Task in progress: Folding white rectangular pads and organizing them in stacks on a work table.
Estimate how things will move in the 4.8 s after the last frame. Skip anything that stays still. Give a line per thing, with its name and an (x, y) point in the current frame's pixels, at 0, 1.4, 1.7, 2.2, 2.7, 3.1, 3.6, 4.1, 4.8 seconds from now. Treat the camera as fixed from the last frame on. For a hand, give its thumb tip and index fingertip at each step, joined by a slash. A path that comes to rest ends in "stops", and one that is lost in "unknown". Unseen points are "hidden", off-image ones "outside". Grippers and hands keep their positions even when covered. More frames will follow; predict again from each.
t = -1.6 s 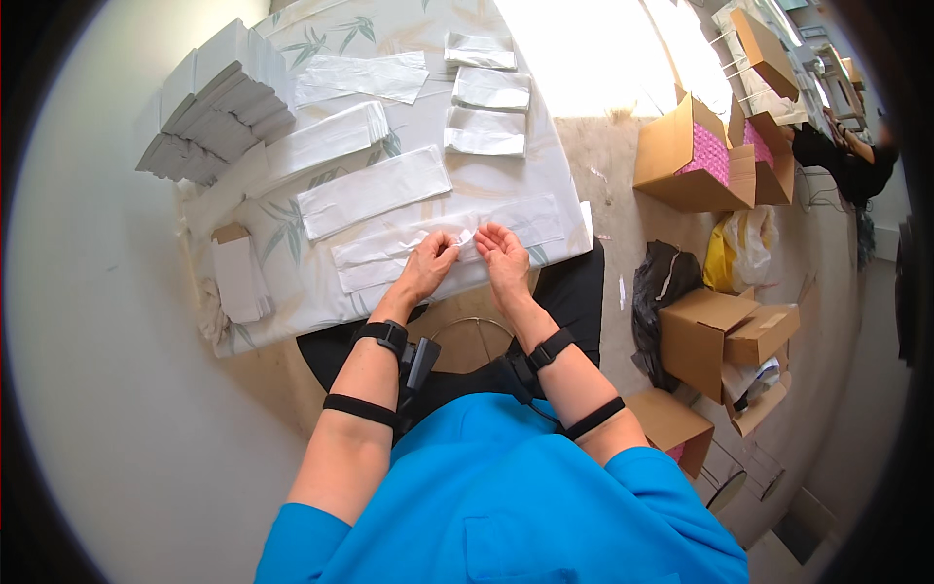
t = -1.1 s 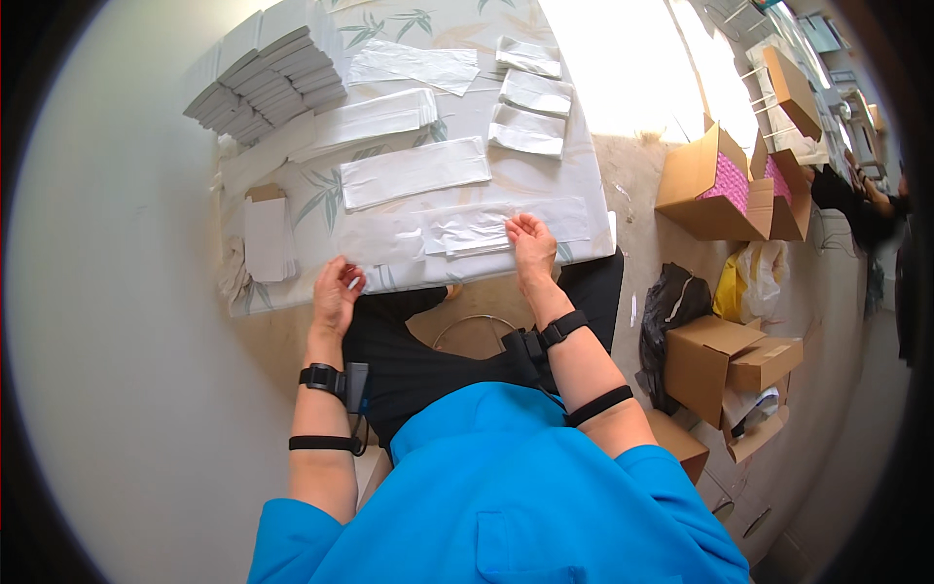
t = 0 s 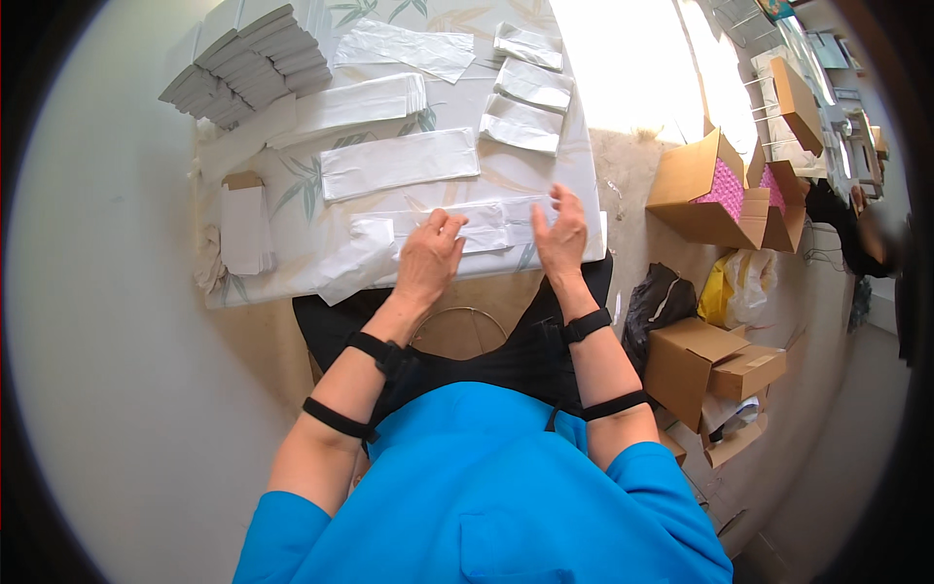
white rectangular pad: (409, 238) (424, 234) (440, 234) (437, 234) (427, 236) (413, 239) (399, 243) (399, 241) (408, 248)
left hand: (462, 242)/(463, 226) (458, 224)/(437, 211) (443, 226)/(422, 212) (434, 225)/(414, 209) (453, 230)/(453, 220) (458, 242)/(446, 223) (315, 281)/(278, 294) (334, 282)/(299, 287) (354, 280)/(333, 247)
right hand: (532, 209)/(556, 187) (471, 240)/(479, 223) (511, 215)/(518, 219) (503, 211)/(512, 216) (503, 208)/(514, 213) (486, 214)/(486, 202) (521, 273)/(515, 263) (460, 295)/(455, 286) (447, 240)/(454, 237)

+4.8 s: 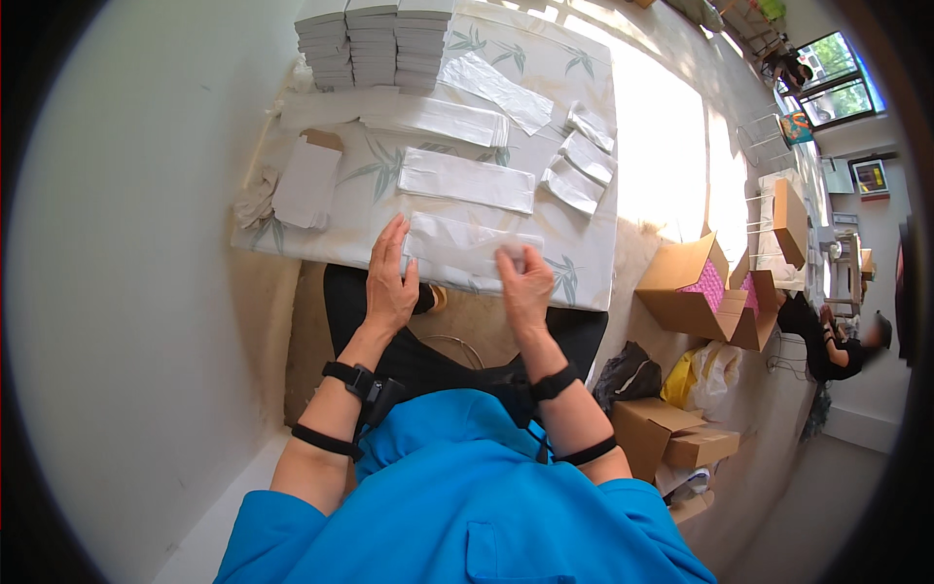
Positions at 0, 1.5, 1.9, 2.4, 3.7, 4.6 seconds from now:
white rectangular pad: (467, 250) (500, 253) (488, 251) (490, 249) (512, 256) (507, 256)
left hand: (413, 260)/(407, 223) (431, 270)/(462, 243) (460, 263)/(467, 242) (466, 244)/(460, 240) (456, 273)/(482, 256) (463, 289)/(479, 259)
right hand: (503, 253)/(507, 253) (578, 242)/(585, 237) (503, 254)/(497, 244) (503, 245)/(501, 244) (547, 261)/(552, 267) (537, 265)/(543, 275)

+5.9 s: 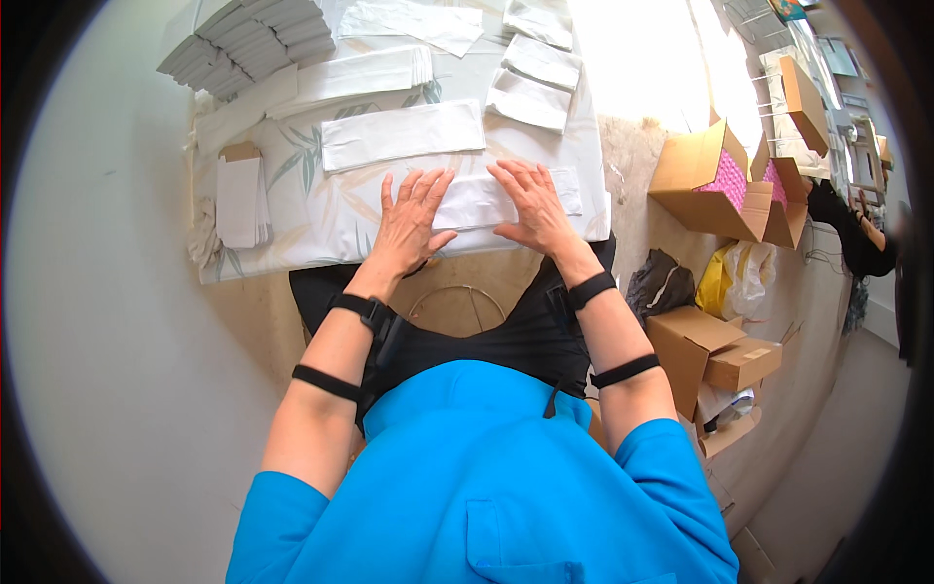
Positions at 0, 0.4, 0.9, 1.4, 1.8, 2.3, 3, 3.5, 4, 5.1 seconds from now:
white rectangular pad: (403, 134) (403, 134) (403, 134) (403, 134) (403, 134) (403, 134) (403, 134) (402, 138) (396, 134) (418, 212)
left hand: (445, 225)/(449, 175) (439, 220)/(435, 201) (430, 211)/(427, 186) (426, 190)/(423, 186) (437, 199)/(425, 208) (438, 195)/(421, 197) (402, 202)/(397, 193) (331, 175)/(331, 173) (347, 141)/(337, 149) (348, 216)/(350, 230)
right hand: (505, 222)/(495, 167) (485, 203)/(487, 187) (478, 205)/(484, 186) (487, 201)/(489, 186) (480, 226)/(480, 218) (479, 224)/(480, 217) (461, 159)/(462, 155) (401, 141)/(406, 139) (384, 151)/(395, 155) (478, 201)/(477, 211)

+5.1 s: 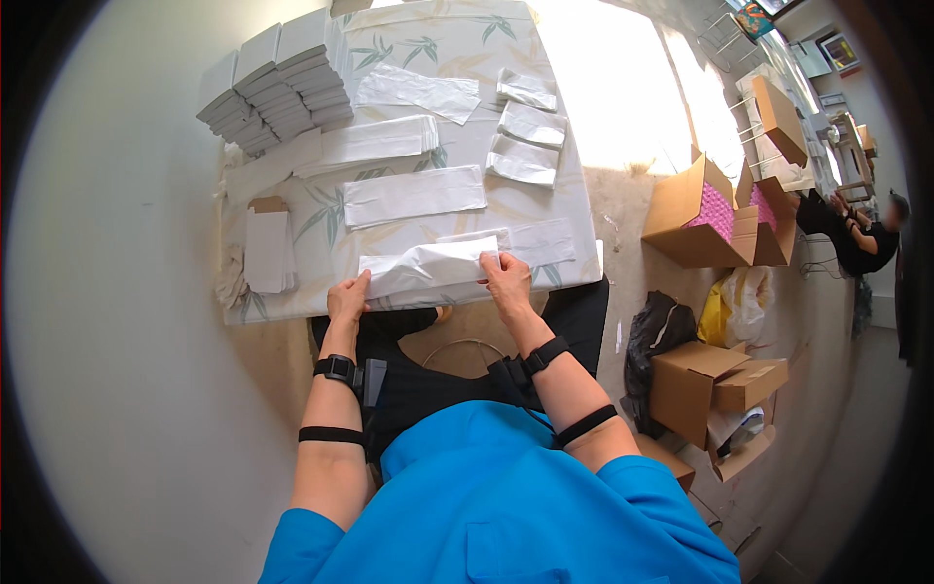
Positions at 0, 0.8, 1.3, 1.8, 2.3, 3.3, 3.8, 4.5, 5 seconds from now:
white rectangular pad: (429, 266) (440, 263) (442, 264) (440, 260) (437, 264) (436, 262) (438, 262) (394, 267) (395, 262)
left hand: (366, 269)/(367, 284) (367, 267)/(368, 271) (371, 268)/(367, 272) (461, 264)/(457, 261) (487, 261)/(483, 260) (484, 258)/(475, 268) (487, 257)/(478, 266) (283, 274)/(291, 280) (460, 273)/(460, 264)
right hand: (482, 254)/(482, 263) (506, 248)/(513, 251) (508, 249)/(516, 253) (510, 249)/(516, 253) (502, 258)/(512, 257) (505, 255)/(502, 250) (514, 260)/(508, 241) (507, 251)/(504, 239) (510, 252)/(506, 239)

